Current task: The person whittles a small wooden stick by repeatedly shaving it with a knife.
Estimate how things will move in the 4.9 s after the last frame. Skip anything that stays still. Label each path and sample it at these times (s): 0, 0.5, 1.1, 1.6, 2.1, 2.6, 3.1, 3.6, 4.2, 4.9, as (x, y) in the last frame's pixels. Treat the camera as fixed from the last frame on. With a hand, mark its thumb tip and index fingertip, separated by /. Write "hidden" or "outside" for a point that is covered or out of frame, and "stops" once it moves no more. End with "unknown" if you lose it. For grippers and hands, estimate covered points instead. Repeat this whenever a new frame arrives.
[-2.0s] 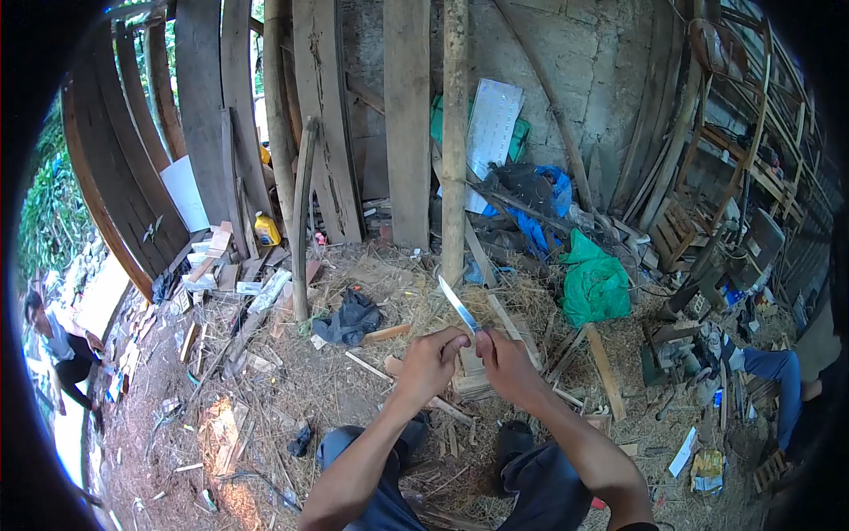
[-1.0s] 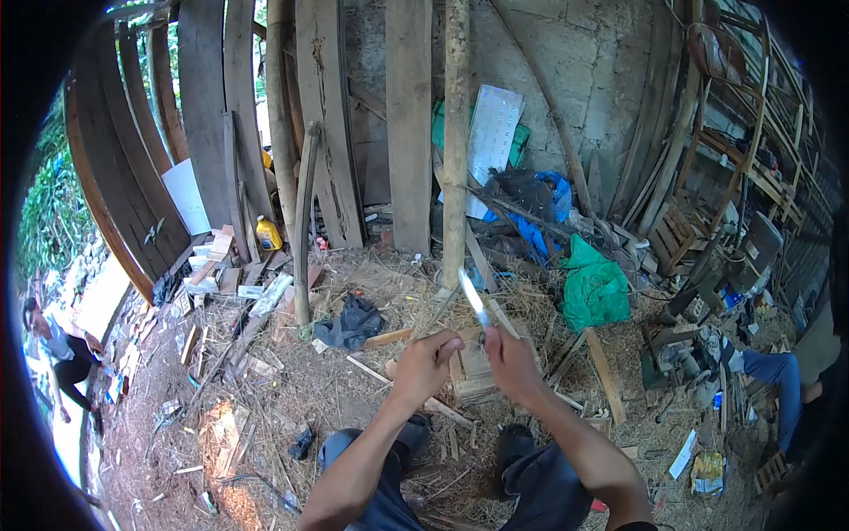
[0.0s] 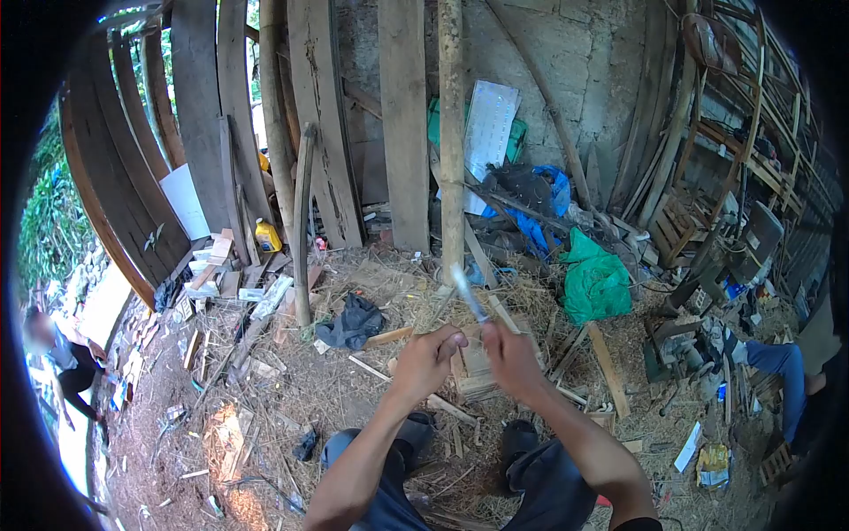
knife with black handle: (480, 315) (485, 313) (482, 317) (496, 305) (488, 316) (493, 314) (528, 326) (525, 354) (517, 350) (558, 344)
thin wooden stick: (463, 361) (466, 359) (466, 357) (463, 356) (462, 355) (460, 353) (474, 265) (507, 273) (522, 291) (539, 308)
left hand: (457, 339)/(461, 341) (457, 339)/(460, 339) (451, 336)/(456, 340) (453, 340)/(457, 339) (440, 321)/(442, 310) (463, 321)/(464, 318) (467, 329)/(474, 324) (477, 335)/(483, 338) (488, 345)/(490, 345) (487, 363)/(490, 360)
right hand: (490, 328)/(491, 339) (493, 326)/(495, 337) (497, 321)/(496, 332) (495, 322)/(498, 331) (484, 341)/(490, 344) (481, 326)/(475, 332) (531, 302)/(523, 294) (514, 316)/(504, 308) (506, 328)/(500, 329) (536, 313)/(531, 322)

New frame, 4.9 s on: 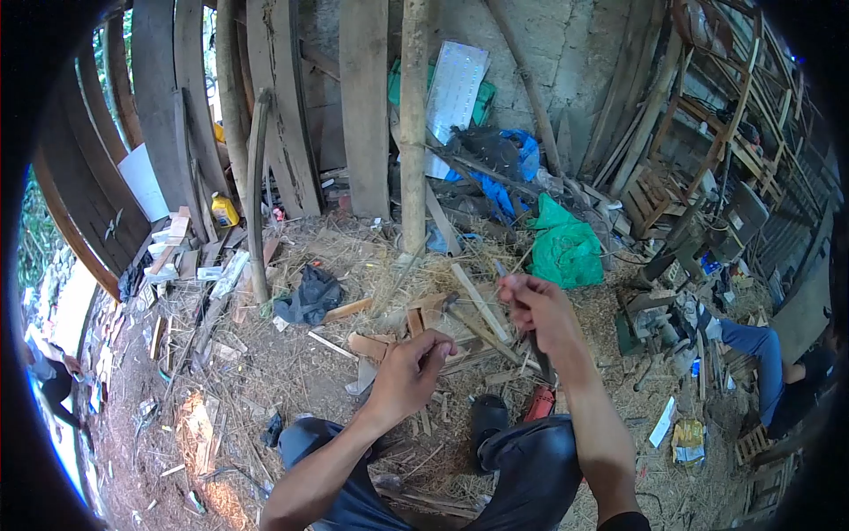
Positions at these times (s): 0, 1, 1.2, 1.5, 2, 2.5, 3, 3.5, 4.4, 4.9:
knife with black handle: (527, 325) (479, 349) (500, 344) (487, 353) (483, 351) (475, 351) (499, 345) (463, 359) (476, 348) (518, 318)
thin wooden stick: (504, 284) (481, 314) (480, 330) (469, 340) (462, 339) (464, 322) (480, 329) (460, 319) (489, 269) (494, 291)
left hand: (444, 349)/(448, 345) (437, 349)/(437, 347) (440, 357)/(438, 355) (438, 356)/(440, 357) (440, 355)/(445, 360) (430, 345)/(433, 337) (432, 354)/(436, 348) (429, 349)/(435, 349) (434, 336)/(437, 335) (440, 347)/(443, 340)
right hand: (501, 289)/(495, 299) (455, 318)/(451, 325) (476, 305)/(471, 313) (464, 314)/(465, 325) (469, 309)/(466, 317) (455, 316)/(448, 318) (479, 298)/(475, 311) (445, 321)/(439, 329) (451, 313)/(447, 325) (495, 279)/(490, 290)

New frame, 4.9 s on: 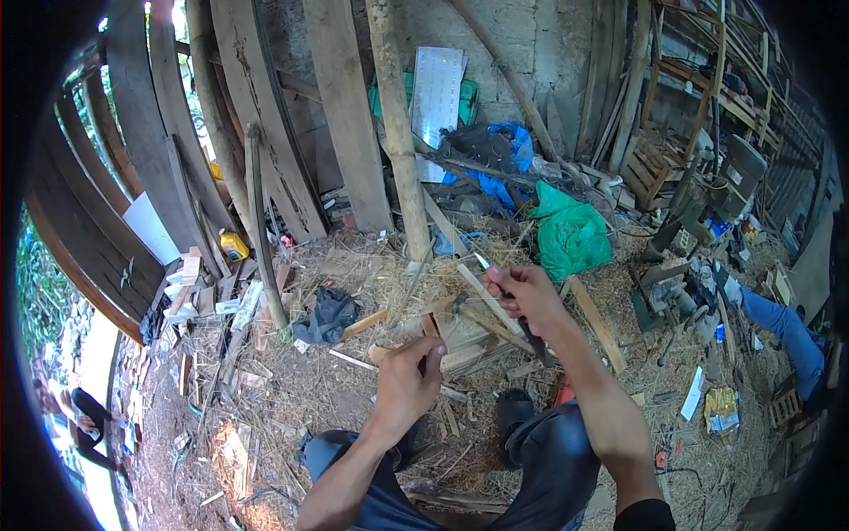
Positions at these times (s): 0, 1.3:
knife with black handle: (515, 309) (474, 349)
right hand: (486, 274)/(484, 286) (449, 317)/(448, 324)

